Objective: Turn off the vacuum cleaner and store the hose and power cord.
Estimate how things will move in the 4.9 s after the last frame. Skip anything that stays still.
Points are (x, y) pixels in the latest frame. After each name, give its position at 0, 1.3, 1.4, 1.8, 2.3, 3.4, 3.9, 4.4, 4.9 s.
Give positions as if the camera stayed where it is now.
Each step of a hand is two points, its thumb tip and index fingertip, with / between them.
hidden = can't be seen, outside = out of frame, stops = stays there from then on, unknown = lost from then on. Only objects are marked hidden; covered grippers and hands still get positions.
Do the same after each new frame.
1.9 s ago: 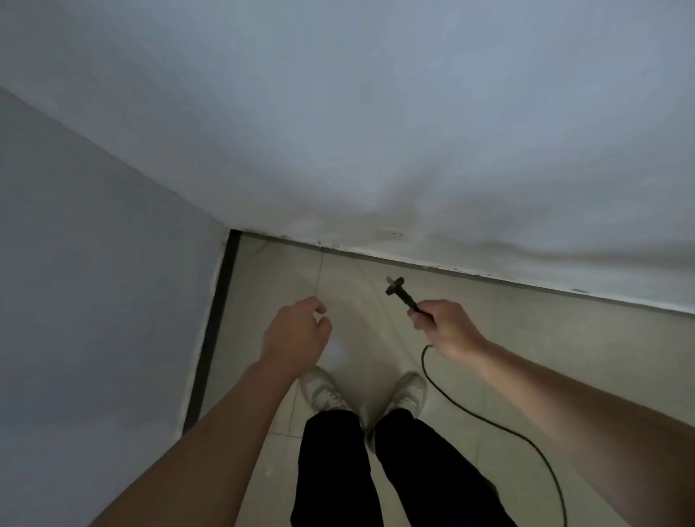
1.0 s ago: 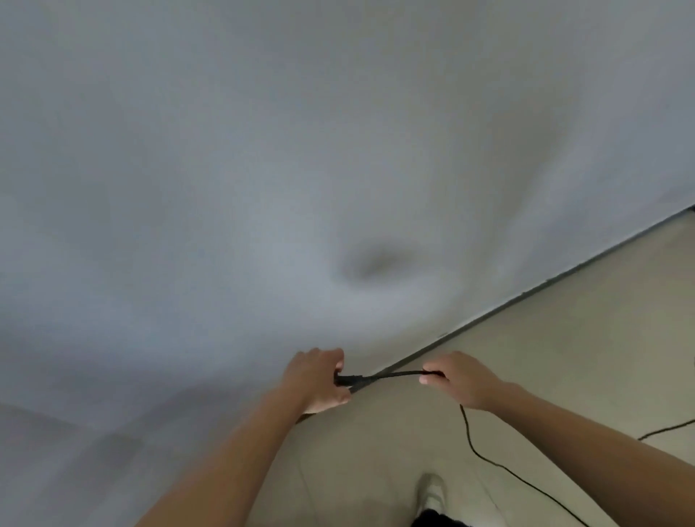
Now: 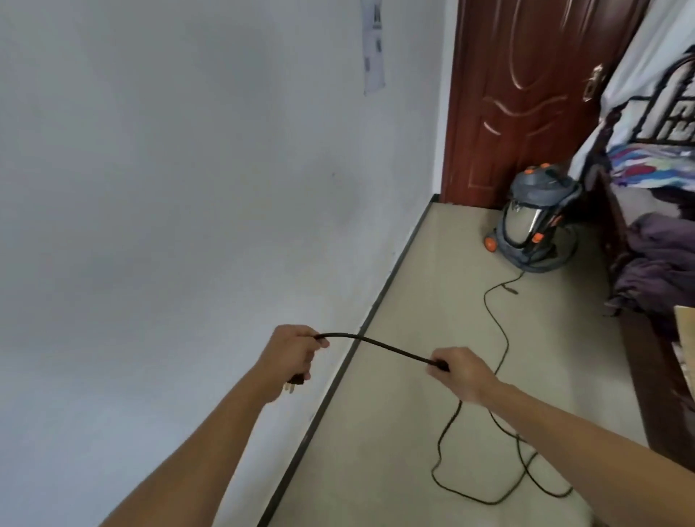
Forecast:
black power cord: (396, 350) (447, 229) (449, 225) (453, 210) (487, 196) (499, 147) (502, 135) (495, 122) (513, 110)
left hand: (313, 346)/(324, 350) (391, 192)/(388, 200) (387, 185)/(386, 194) (422, 186)/(425, 190) (475, 171)/(481, 176) (501, 139)/(497, 144) (488, 114)/(484, 117) (483, 119)/(481, 126) (515, 104)/(509, 107)
right hand: (429, 368)/(437, 377) (514, 298)/(520, 305) (531, 296)/(535, 305) (498, 208)/(500, 214) (503, 164)/(504, 167) (517, 141)/(518, 149) (581, 185)/(584, 192) (533, 117)/(533, 117) (522, 107)/(527, 106)

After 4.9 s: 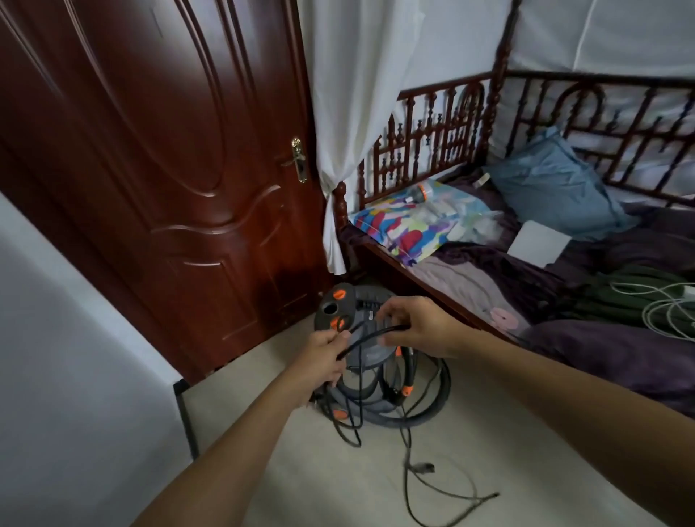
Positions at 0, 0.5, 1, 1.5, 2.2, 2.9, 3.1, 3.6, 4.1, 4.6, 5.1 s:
black power cord: (358, 353) (274, 271) (276, 261) (281, 252) (282, 227) (291, 240) (285, 235) (336, 255) (295, 200) (346, 238) (359, 302)
left hand: (349, 332)/(346, 352) (214, 235)/(222, 250) (267, 242)/(273, 250) (252, 218)/(249, 223) (266, 207)/(272, 214) (265, 197)/(264, 204) (264, 198)/(263, 204) (309, 230)/(304, 237) (301, 198)/(292, 197) (324, 198)/(309, 198) (337, 280)/(338, 279)
right hand: (379, 339)/(382, 325) (439, 336)/(447, 341) (312, 256)/(315, 261) (382, 272)/(388, 278) (307, 212)/(303, 207) (408, 295)/(416, 302) (403, 303)/(406, 313) (382, 312)/(382, 323) (324, 259)/(367, 260) (344, 283)/(340, 292) (357, 324)/(350, 328)

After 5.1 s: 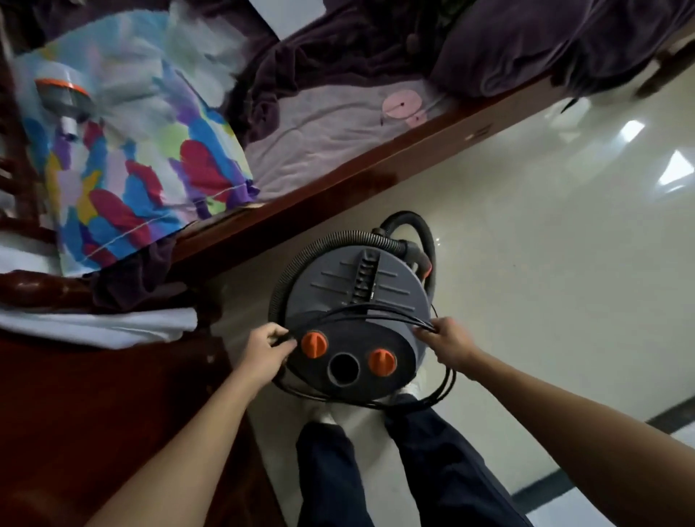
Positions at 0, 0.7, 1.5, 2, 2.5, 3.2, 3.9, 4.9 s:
black power cord: (364, 312) (360, 304) (504, 264) (641, 227) outside outside outside outside
gray canister vacuum cleaner with hose: (354, 323) (355, 327) (469, 289) (568, 256) (659, 208) outside outside outside
left hand: (294, 346)/(291, 343) (324, 303)/(312, 298) (469, 255)/(443, 262) (613, 194)/(573, 203) outside/(684, 145) outside outside outside
right hand: (411, 325)/(421, 342) (396, 318)/(404, 316) (554, 289)/(543, 294) (679, 270)/(660, 277) outside outside outside outside

